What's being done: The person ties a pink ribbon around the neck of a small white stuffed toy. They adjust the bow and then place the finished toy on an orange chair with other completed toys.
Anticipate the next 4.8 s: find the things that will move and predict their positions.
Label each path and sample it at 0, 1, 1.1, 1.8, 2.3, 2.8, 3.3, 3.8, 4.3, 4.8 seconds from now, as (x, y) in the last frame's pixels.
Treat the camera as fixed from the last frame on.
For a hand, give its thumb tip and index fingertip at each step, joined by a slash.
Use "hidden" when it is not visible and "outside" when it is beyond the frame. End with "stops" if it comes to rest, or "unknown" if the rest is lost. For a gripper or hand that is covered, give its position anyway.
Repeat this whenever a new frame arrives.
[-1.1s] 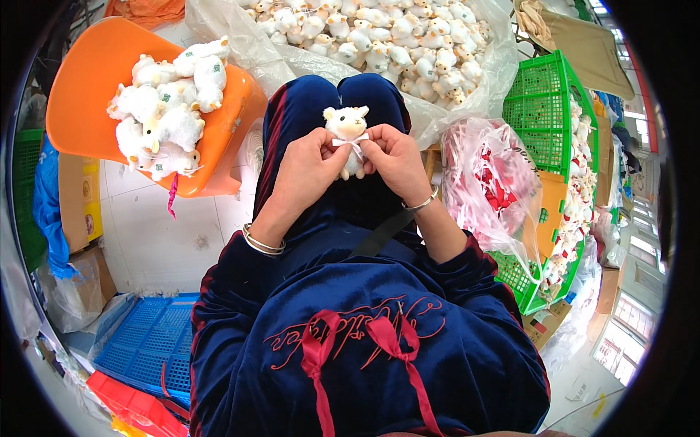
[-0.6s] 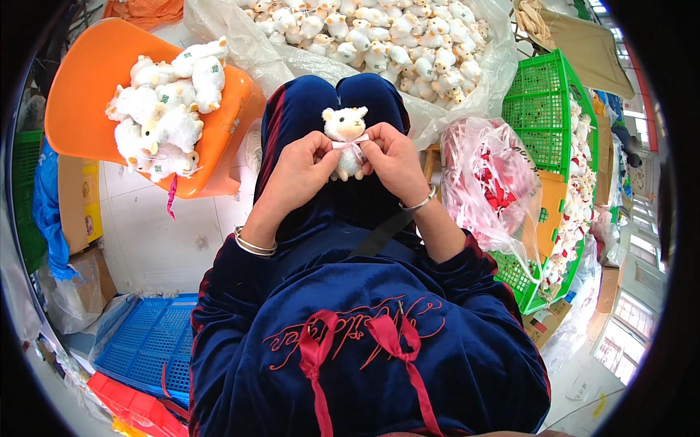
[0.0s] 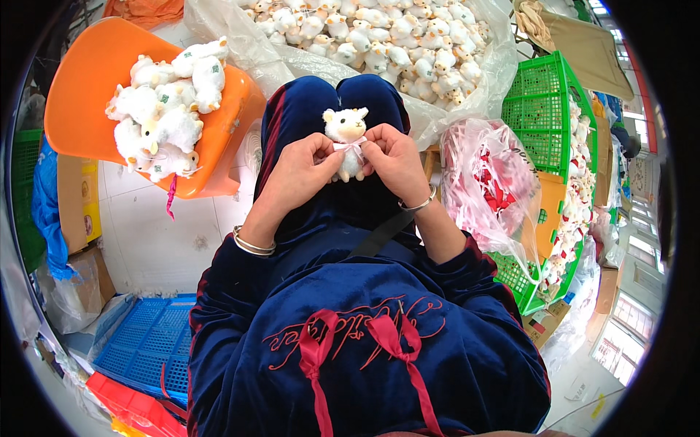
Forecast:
small white stuffed toy with pink bow: (347, 141) (347, 141) (348, 141) (347, 140) (359, 136) (358, 138) (354, 136) (356, 139) (371, 144) (521, 147)
left hand: (341, 155)/(332, 160) (340, 148)/(333, 159) (339, 148)/(331, 155) (353, 146)/(334, 130) (358, 148)/(341, 128) (356, 146)/(337, 124) (356, 146)/(338, 125) (356, 147)/(346, 125) (370, 151)/(361, 126) (348, 162)/(353, 147)
right hand: (362, 143)/(360, 144) (361, 138)/(360, 150) (363, 136)/(360, 150) (359, 146)/(360, 147) (367, 148)/(369, 145) (369, 143)/(369, 146) (363, 143)/(368, 141) (346, 186)/(355, 135) (354, 182)/(357, 141) (489, 171)/(508, 135)

